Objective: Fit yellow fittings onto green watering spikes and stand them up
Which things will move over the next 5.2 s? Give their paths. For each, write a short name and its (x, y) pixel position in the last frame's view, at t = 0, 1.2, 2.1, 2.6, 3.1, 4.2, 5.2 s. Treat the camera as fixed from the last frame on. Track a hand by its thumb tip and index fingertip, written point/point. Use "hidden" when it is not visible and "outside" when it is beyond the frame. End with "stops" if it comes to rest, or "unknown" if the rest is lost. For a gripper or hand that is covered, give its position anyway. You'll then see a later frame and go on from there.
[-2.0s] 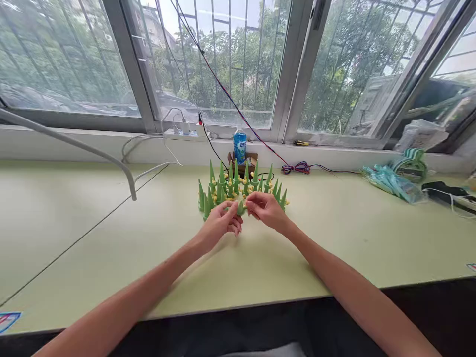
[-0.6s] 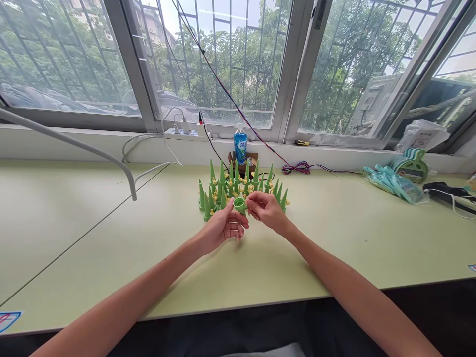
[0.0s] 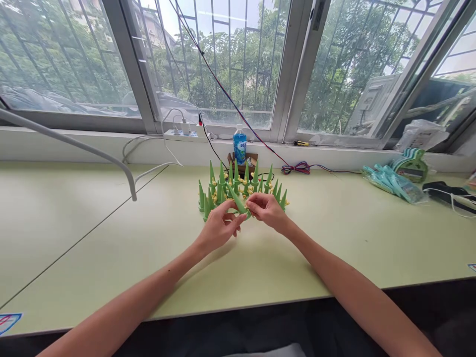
left hand: (247, 215)/(242, 215) (243, 205)/(240, 210) (240, 203)/(235, 202) (235, 199)/(248, 223) (247, 210)/(244, 217) (240, 202)/(239, 210) (247, 217)/(240, 211)

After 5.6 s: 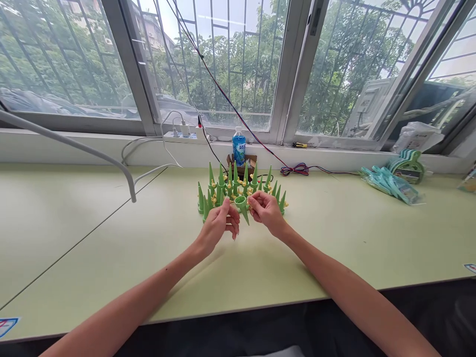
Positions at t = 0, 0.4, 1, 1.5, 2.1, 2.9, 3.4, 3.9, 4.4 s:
green watering spike: (242, 207) (239, 208) (240, 207) (241, 209) (242, 210) (243, 215) stops
left hand: (233, 198)/(239, 218) (234, 201)/(249, 221) (247, 218)/(244, 215) (243, 216)/(246, 210) (243, 206)/(242, 214) (244, 217)/(241, 218) (243, 211)/(238, 213) stops

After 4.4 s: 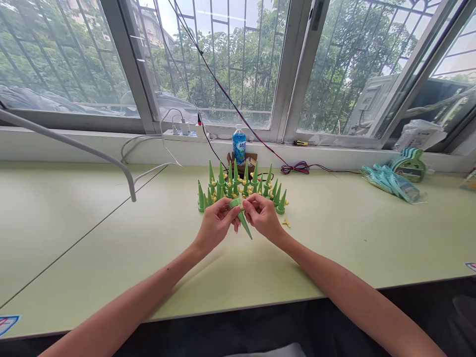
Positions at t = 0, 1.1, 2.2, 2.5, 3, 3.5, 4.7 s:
small yellow valve fitting: (243, 204) (245, 211) (241, 211) stops
left hand: (243, 208)/(237, 211) (243, 219)/(245, 215) (238, 215)/(235, 219) (237, 214)/(235, 219) (239, 213)/(237, 206) (251, 229)/(247, 238) (251, 235)/(247, 244)
right hand: (243, 202)/(247, 210) (242, 201)/(252, 215) (252, 203)/(248, 200) (245, 205)/(241, 201) (242, 207)/(240, 205) (242, 208)/(242, 208) (248, 202)/(249, 205)

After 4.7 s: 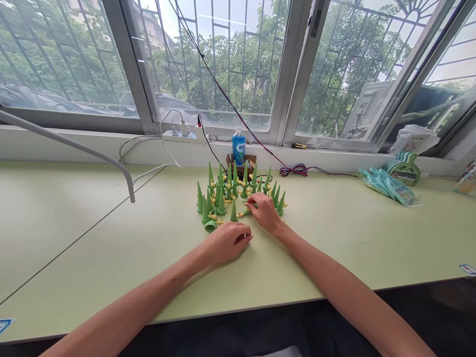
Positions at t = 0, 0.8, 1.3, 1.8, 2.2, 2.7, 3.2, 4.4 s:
left hand: (250, 237)/(245, 245) (250, 238)/(246, 246) (250, 238)/(247, 246) (244, 225)/(240, 236) (235, 207)/(231, 215) (238, 209)/(235, 217) (238, 212)/(236, 220) (235, 207)/(232, 216)
right hand: (247, 204)/(248, 206) (249, 211)/(245, 209) (252, 216)/(246, 215) (250, 213)/(246, 209) (243, 210)/(239, 203) (238, 217)/(232, 206) (239, 218)/(232, 204) (242, 208)/(240, 211)

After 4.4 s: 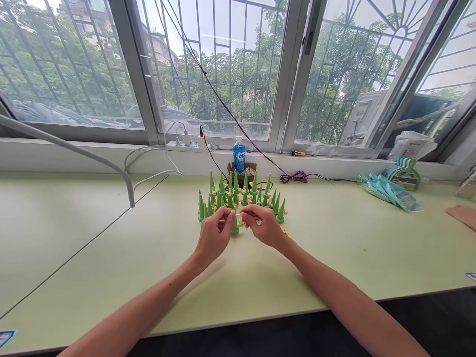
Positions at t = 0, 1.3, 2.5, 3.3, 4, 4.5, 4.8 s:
right hand: (243, 215)/(241, 219) (249, 209)/(246, 215) (244, 212)/(248, 223) stops

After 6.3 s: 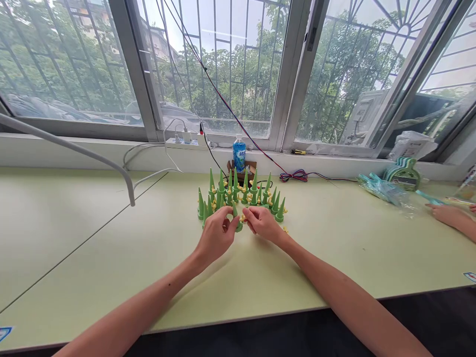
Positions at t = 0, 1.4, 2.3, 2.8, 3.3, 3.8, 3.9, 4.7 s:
small yellow valve fitting: (242, 217) (244, 221) stops
left hand: (240, 218)/(236, 219) (241, 220)/(235, 224) (243, 221)/(236, 225) (242, 224)/(234, 231) (244, 227)/(238, 234) (241, 228)/(238, 231) (240, 227)/(240, 228) (239, 225)/(234, 229)

